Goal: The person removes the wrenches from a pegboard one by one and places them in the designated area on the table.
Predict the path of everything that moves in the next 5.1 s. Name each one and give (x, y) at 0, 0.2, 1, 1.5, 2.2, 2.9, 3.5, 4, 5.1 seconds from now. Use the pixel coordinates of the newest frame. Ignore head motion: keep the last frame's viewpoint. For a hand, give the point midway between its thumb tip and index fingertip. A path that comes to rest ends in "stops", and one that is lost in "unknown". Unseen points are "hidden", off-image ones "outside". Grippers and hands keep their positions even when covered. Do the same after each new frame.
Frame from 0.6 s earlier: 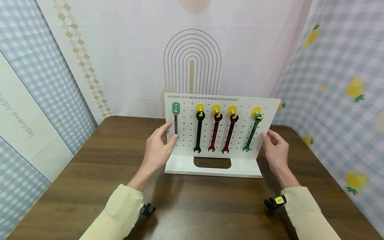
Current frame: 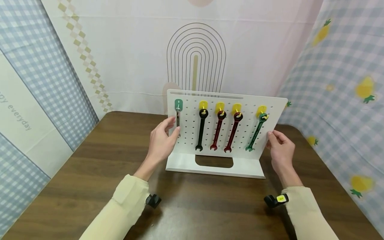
small silver wrench: (178, 122) (178, 122) (179, 121) (179, 124) (177, 127) (177, 127) (175, 125) (167, 128) (139, 141)
left hand: (179, 121) (180, 120) (182, 120) (181, 122) (180, 123) (180, 121) (177, 120) (169, 123) (142, 137)

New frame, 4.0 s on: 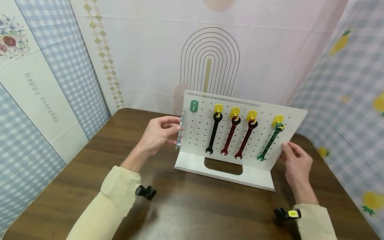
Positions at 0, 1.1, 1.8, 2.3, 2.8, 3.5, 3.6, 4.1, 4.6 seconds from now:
small silver wrench: (181, 130) (152, 140) (134, 144) (119, 147) (110, 150) (102, 153) stops
left hand: (183, 125) (154, 136) (136, 140) (122, 142) (113, 145) (106, 148) (106, 149) (105, 150) (105, 154)

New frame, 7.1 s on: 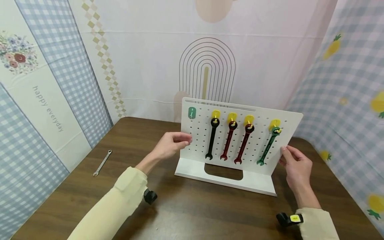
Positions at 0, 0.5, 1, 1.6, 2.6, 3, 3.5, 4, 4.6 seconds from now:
black ratchet wrench: (212, 139) (212, 139) (212, 139) (212, 139) (213, 141) (212, 143) (211, 146) stops
left hand: (192, 141) (197, 141) (204, 140) (209, 137) (212, 137) (213, 138) stops

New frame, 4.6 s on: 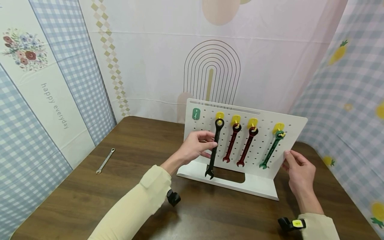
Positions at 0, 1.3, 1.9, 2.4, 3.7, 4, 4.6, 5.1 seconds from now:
black ratchet wrench: (215, 148) (210, 151) (206, 157) (201, 160) (192, 167) (190, 169) (185, 170) (180, 171)
left hand: (218, 142) (213, 145) (209, 149) (204, 152) (196, 158) (193, 159) (187, 160) (184, 161)

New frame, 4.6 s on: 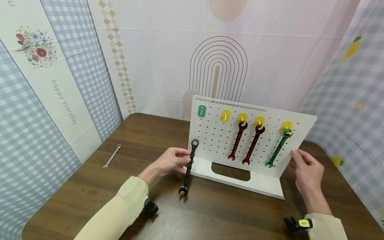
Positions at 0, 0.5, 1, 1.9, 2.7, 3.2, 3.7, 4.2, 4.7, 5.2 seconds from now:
black ratchet wrench: (190, 167) (185, 168) (183, 169) (179, 170) (172, 170) (169, 169) (164, 169) (159, 167) (155, 166) (149, 165)
left hand: (192, 158) (189, 158) (187, 159) (183, 159) (178, 158) (173, 158) (169, 158) (165, 156) (160, 156) (154, 155)

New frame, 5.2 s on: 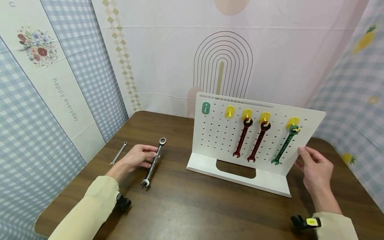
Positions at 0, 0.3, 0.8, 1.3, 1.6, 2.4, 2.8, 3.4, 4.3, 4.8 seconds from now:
black ratchet wrench: (154, 163) (152, 162) (147, 161) (142, 159) (139, 157) (129, 160) stops
left hand: (159, 152) (156, 152) (152, 150) (147, 149) (144, 147) (135, 150) stops

